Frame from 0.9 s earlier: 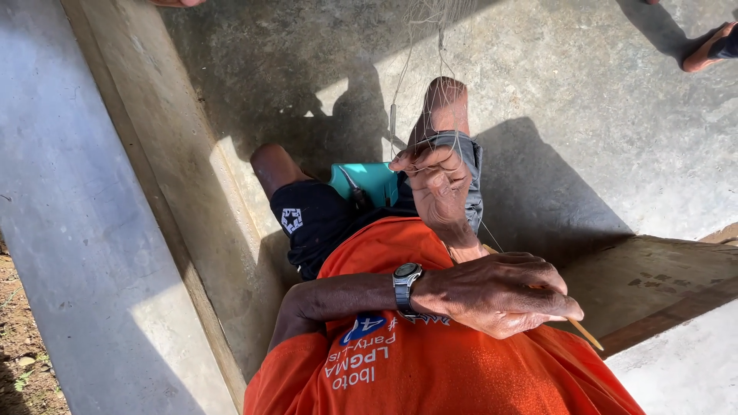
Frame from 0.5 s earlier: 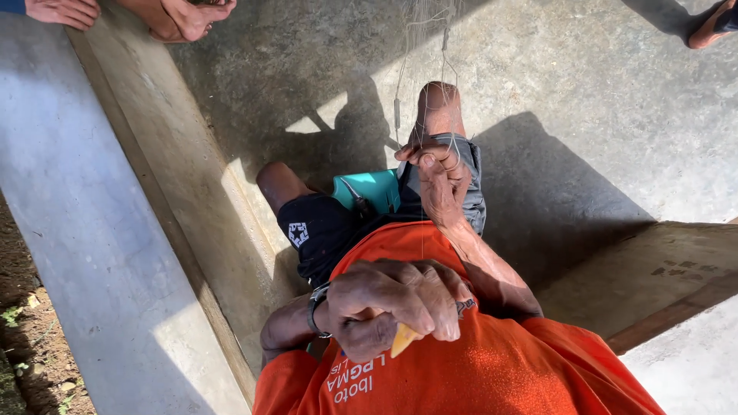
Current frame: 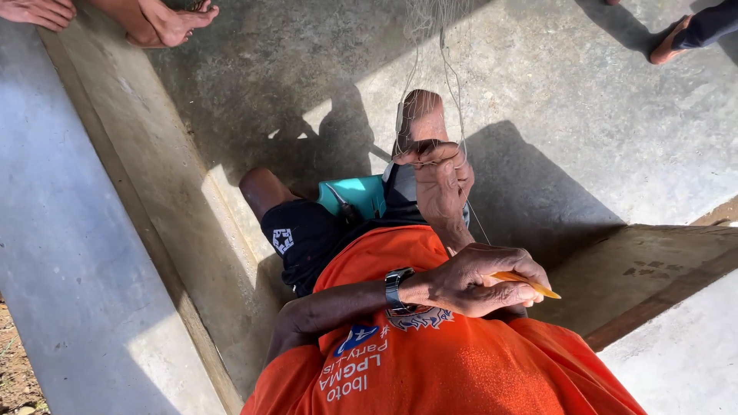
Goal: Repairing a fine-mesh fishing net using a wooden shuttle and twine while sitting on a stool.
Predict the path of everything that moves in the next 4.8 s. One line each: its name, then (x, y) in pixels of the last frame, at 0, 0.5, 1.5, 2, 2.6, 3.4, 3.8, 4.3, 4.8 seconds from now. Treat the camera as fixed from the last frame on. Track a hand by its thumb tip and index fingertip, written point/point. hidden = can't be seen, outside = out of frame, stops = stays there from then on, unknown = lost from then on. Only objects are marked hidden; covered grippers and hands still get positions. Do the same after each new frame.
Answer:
wooden netting shuttle: (519, 281) (405, 209) (331, 163) (341, 194) (355, 224) (500, 280) (320, 220) (329, 183) (341, 170)
fine-mesh fishing net: (432, 69) (460, 76) (374, 55) (413, 64) (416, 69) (423, 77) (413, 87) (405, 90) (393, 84)
left hand: (530, 292)/(548, 286) (404, 215)/(421, 200) (330, 117)/(343, 115) (367, 173)/(367, 159) (380, 214)/(390, 209) (509, 293)/(545, 279) (363, 217)/(373, 215) (366, 174)/(374, 174) (387, 181)/(398, 177)
right hand: (446, 163)/(425, 162) (466, 162)/(453, 168) (425, 141)/(412, 146) (416, 154)/(408, 153) (416, 160)/(416, 137) (426, 163)/(419, 160) (404, 175)/(401, 176) (402, 183)/(395, 180) (381, 181)/(383, 171)

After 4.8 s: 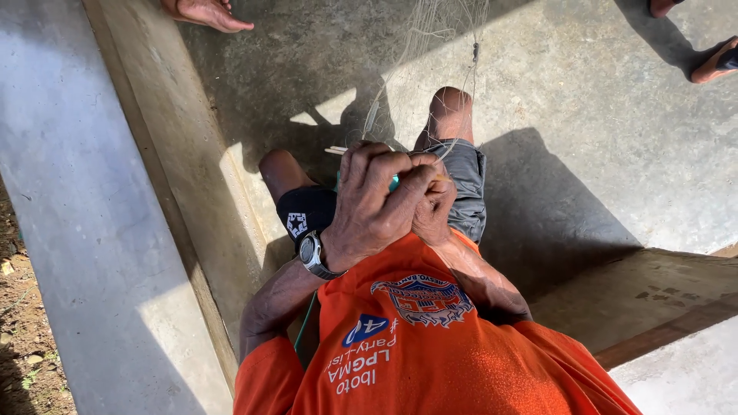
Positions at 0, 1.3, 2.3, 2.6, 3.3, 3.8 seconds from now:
wooden netting shuttle: (375, 158) (422, 264) (401, 235) (365, 141) (386, 134) (413, 260)
fine-mesh fishing net: (432, 75) (440, 84) (457, 75) (452, 76) (447, 74) (446, 69)
left hand: (420, 173)/(431, 170) (426, 263)/(447, 256) (436, 238)/(441, 245) (411, 137)/(411, 141) (427, 154)/(432, 148) (425, 270)/(436, 275)
right hand: (408, 174)/(410, 164) (430, 157)/(425, 147) (448, 153)/(442, 154) (440, 153)/(433, 155) (430, 158)/(425, 160) (435, 132)/(429, 139)

